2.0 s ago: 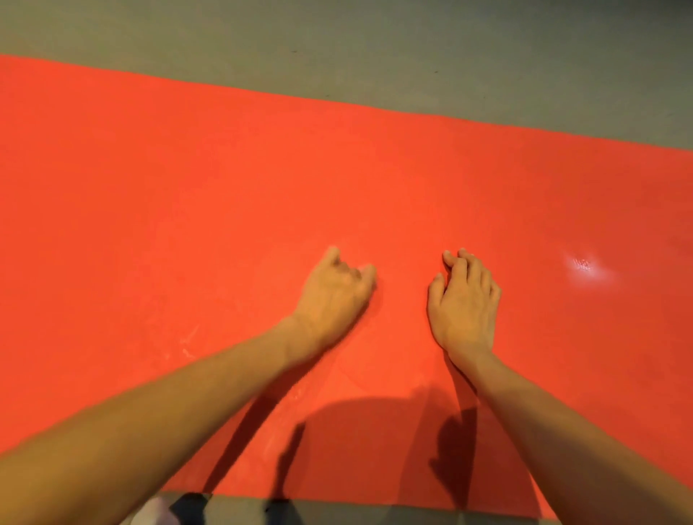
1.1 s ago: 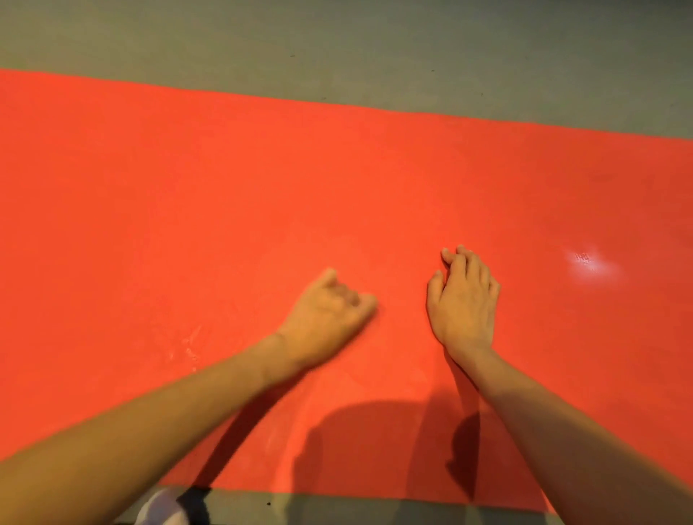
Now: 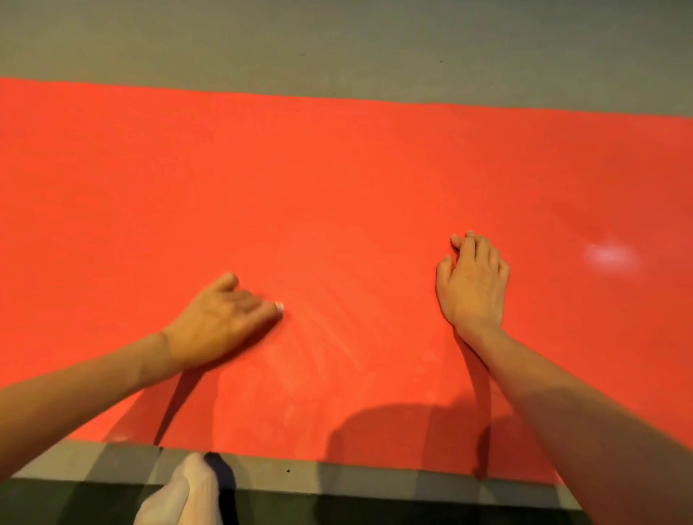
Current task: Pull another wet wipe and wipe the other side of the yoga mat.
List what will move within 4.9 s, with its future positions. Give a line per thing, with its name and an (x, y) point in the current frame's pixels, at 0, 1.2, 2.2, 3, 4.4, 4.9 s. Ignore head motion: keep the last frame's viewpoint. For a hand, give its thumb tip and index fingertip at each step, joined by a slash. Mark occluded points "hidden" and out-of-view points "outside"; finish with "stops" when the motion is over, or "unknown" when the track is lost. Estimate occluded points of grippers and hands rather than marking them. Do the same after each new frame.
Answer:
white wet wipe: (279, 307) hidden (397, 326) (382, 344) (381, 412) (405, 422)
left hand: (270, 304)/(271, 301) (311, 220)/(308, 226) (371, 289)/(374, 272) (363, 288)/(361, 266) stops
right hand: (452, 260)/(458, 245) (450, 261)/(455, 246) (403, 328)/(415, 329) (403, 354)/(395, 352) (401, 414)/(397, 414) (421, 423)/(416, 423)

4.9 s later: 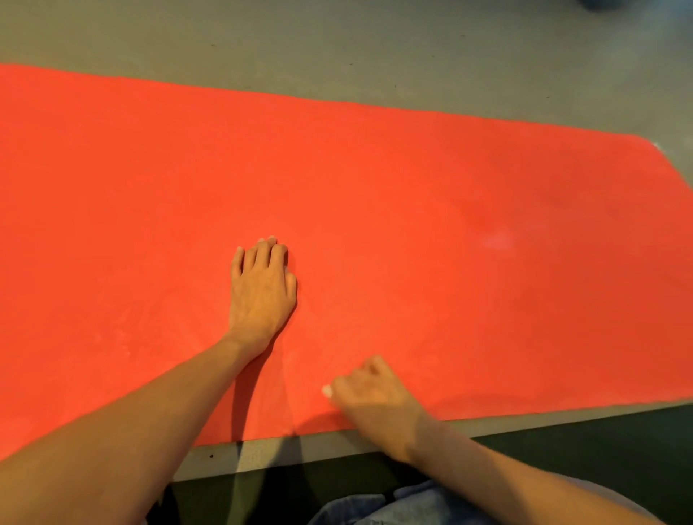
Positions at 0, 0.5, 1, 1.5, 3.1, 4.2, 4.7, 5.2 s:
red yoga mat: (276, 254) (276, 254) (276, 254) (276, 254) (237, 248) (240, 264) stops
white wet wipe: (327, 391) (365, 356) (377, 340) (327, 285) (283, 296) (249, 245) (218, 165) (264, 118)
left hand: (283, 271)/(281, 256) (283, 272)/(279, 256) (284, 272)/(281, 258) (276, 272)/(282, 251) (198, 419)/(193, 399) (186, 365)/(196, 351) (177, 210)/(198, 199) (203, 144)/(206, 134)
right hand: (342, 390)/(337, 390) (373, 360)/(368, 361) (382, 345)/(383, 344) (332, 281)/(340, 283) (296, 301)/(293, 293) (252, 243)/(267, 228) (223, 164)/(237, 155) (263, 117)/(274, 115)

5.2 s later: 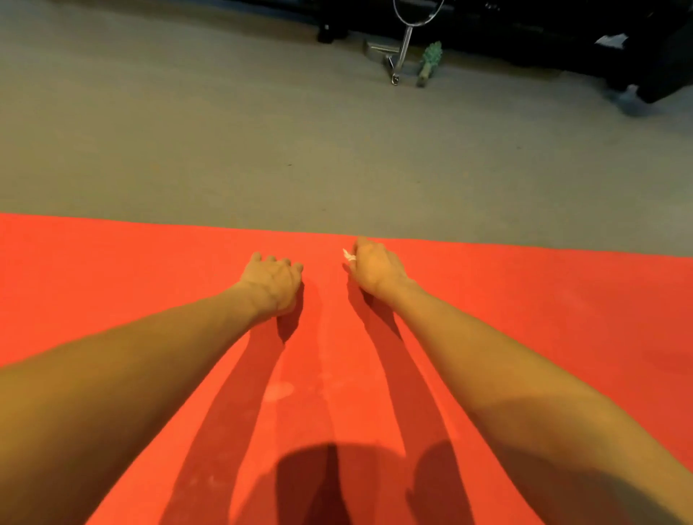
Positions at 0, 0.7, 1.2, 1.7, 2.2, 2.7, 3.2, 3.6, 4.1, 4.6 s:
white wet wipe: (349, 255) (290, 231) (283, 241) (334, 249) (327, 304) (296, 346) (245, 383) (275, 331) (366, 314) (353, 373)
left hand: (289, 286)/(290, 271) (268, 274)/(266, 265) (261, 266)/(264, 264) (249, 273)/(257, 264) (252, 305)/(263, 292) (240, 327)/(258, 318) (219, 344)/(237, 319) (216, 340)/(238, 311) (217, 335)/(235, 306) (235, 347)/(235, 311)
right hand: (349, 256)/(358, 250) (298, 229)/(300, 230) (291, 245)/(292, 246) (340, 254)/(339, 259) (334, 309)/(336, 309) (309, 347)/(307, 347) (255, 382)/(259, 380) (277, 331)/(282, 335) (373, 315)/(377, 316) (357, 382)/(361, 379)

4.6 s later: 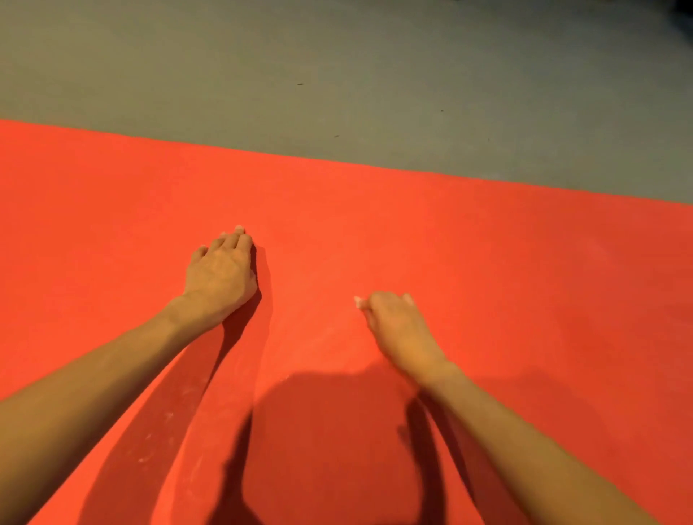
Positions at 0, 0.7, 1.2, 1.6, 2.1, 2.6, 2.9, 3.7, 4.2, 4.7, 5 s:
white wet wipe: (358, 302) (397, 247) (335, 267) (349, 181) (452, 177) (470, 177) (365, 180) (317, 183) (261, 296) (438, 271) (390, 296)
left hand: (242, 269)/(242, 235) (264, 276)/(278, 240) (262, 258)/(275, 241) (278, 220)/(278, 196) (287, 214)/(283, 195) (289, 209)/(283, 190) (287, 209)/(274, 177) (265, 214)/(270, 180) (262, 231)/(281, 204) (258, 267)/(273, 249) (273, 278)/(272, 262)
right hand: (362, 311)/(365, 309) (405, 251)/(408, 247) (342, 271)/(347, 279) (351, 178)/(357, 183) (464, 178)/(466, 179) (481, 178)/(483, 182) (371, 189)/(369, 191) (321, 186)/(327, 190) (266, 304)/(265, 304) (450, 280)/(453, 285) (399, 317)/(392, 305)

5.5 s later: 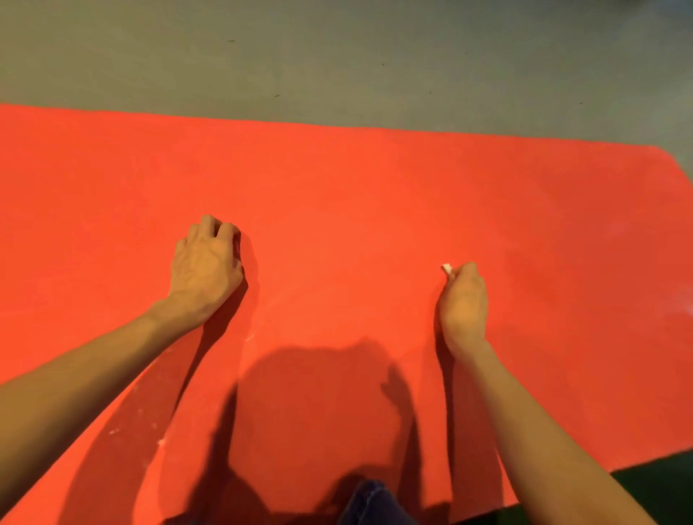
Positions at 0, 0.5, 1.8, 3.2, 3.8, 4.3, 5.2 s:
red yoga mat: (265, 298) (265, 298) (265, 298) (265, 298) (265, 298) (290, 279) (310, 271)
white wet wipe: (447, 270) (314, 292) (187, 359) (107, 445) (368, 286) (447, 333) (528, 297)
left hand: (226, 258)/(227, 233) (209, 252)/(232, 237) (154, 285)/(159, 253) (77, 319)/(103, 283) (266, 341)/(289, 318) (415, 507)/(416, 459) (467, 496)/(498, 488)
right hand: (455, 271)/(454, 279) (326, 305)/(321, 301) (204, 357)/(205, 359) (116, 445)/(128, 447) (377, 291)/(380, 289) (456, 341)/(457, 339) (536, 303)/(535, 302)

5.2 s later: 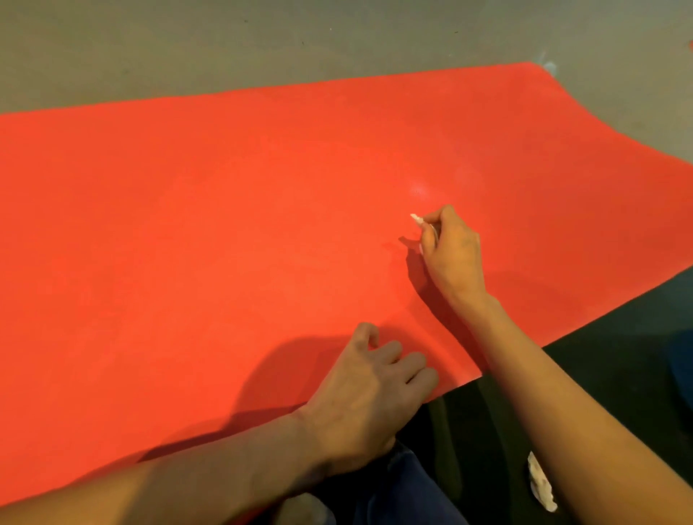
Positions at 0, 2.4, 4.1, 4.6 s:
red yoga mat: (222, 254) (137, 240) (85, 252) (85, 252)
white wet wipe: (419, 221) (241, 305) (57, 398) (56, 405)
left hand: (384, 411)/(405, 395) (182, 433)/(182, 390) outside/(16, 264) outside/(21, 275)
right hand: (426, 224)/(427, 224) (243, 305)/(250, 306) (73, 390)/(59, 387) (87, 393)/(82, 394)

